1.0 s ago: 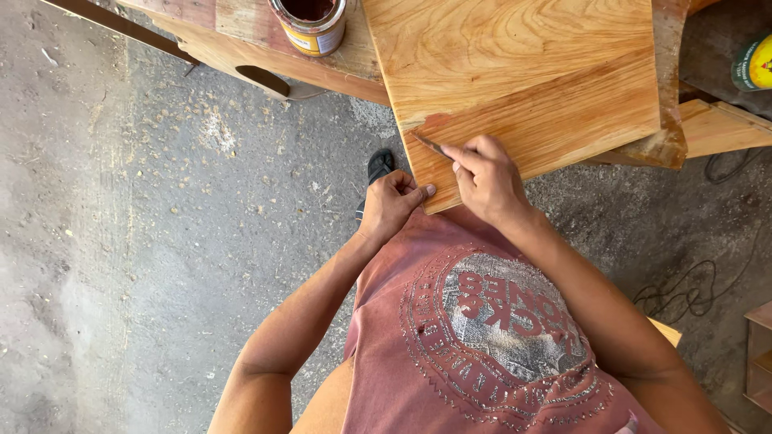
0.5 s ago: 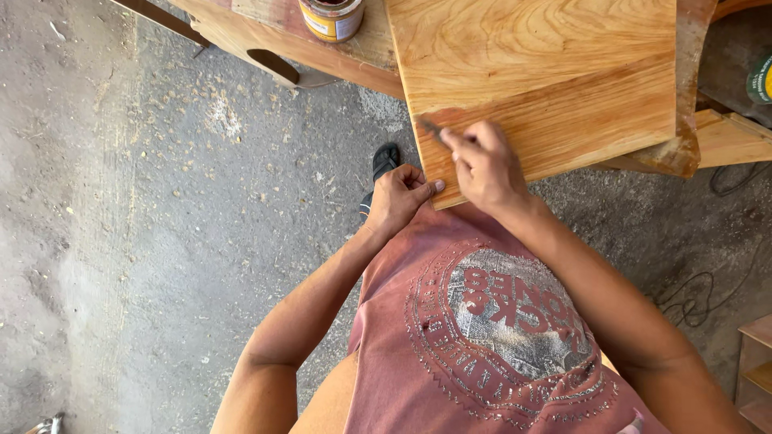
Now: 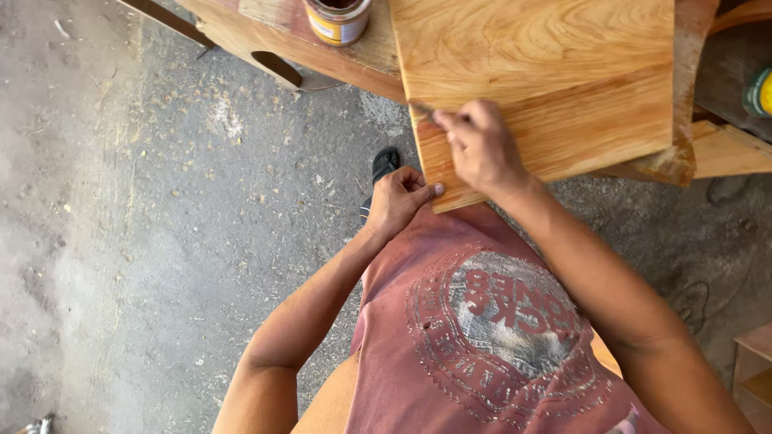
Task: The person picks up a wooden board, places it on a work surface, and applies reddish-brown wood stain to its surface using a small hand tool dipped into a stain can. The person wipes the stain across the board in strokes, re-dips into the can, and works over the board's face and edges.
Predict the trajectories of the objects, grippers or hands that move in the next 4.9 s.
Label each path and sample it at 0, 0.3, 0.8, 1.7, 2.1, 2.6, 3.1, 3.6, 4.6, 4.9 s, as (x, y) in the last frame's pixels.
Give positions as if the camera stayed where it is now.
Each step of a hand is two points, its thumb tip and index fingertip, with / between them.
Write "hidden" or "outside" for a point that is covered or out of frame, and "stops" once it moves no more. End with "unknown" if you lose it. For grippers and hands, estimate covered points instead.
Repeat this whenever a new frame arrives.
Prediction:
open stain can with yellow label: (338, 17) (338, 17) (338, 17) (338, 17) (338, 17) (338, 17) (332, 14) (350, 171) (333, 122) (352, 131)
small putty knife: (429, 115) (517, 124) (541, 111) (503, 159) (537, 139) (572, 169) (541, 185) (514, 199) (497, 214) (454, 226)
left hand: (441, 189)/(423, 192) (440, 188)/(421, 192) (437, 191)/(418, 191) (433, 190)/(415, 190) (426, 188)/(409, 188) (335, 47)/outside (337, 29)/outside (349, 185)/(293, 128) (338, 161)/(303, 86) (353, 168)/(325, 93)
right hand: (450, 134)/(437, 120) (528, 141)/(516, 123) (545, 134)/(535, 110) (522, 172)/(517, 153) (547, 161)/(547, 139) (561, 184)/(568, 160) (506, 224)/(512, 208) (511, 212)/(521, 203) (484, 239)/(487, 222) (470, 242)/(469, 225)

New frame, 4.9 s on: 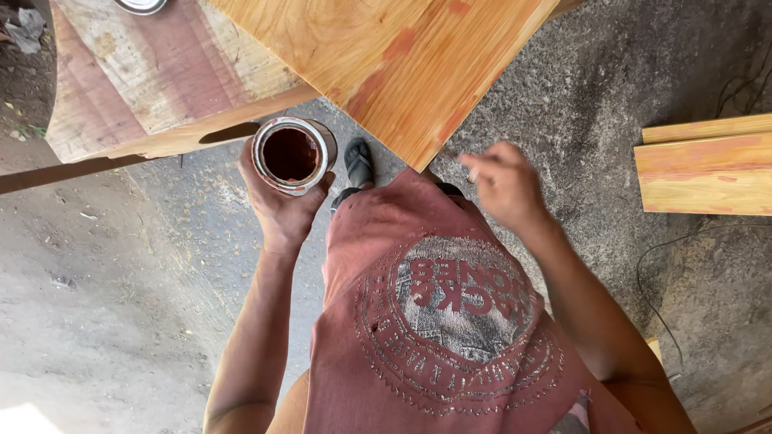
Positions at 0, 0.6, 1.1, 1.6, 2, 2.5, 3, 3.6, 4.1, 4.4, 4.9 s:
open stain can with yellow label: (294, 154) (355, 153) (409, 167) (393, 132) (403, 114) (393, 121) (398, 117) stops
small putty knife: (456, 157) (499, 135) (548, 97) (595, 60) outside (564, 10) (497, 82) outside outside outside outside
left hand: (329, 177)/(260, 135) (371, 177)/(320, 119) (406, 196)/(398, 132) (406, 161)/(358, 103) (416, 137)/(356, 108) (411, 132)/(345, 120) (414, 129)/(353, 117) (421, 131)/(357, 106) stops
right hand: (480, 160)/(469, 147) (519, 158)/(509, 137) (435, 181)/(434, 171) (605, 90)/(608, 65) (596, 13)/outside (582, 22)/outside (522, 87)/(505, 78) outside outside outside outside

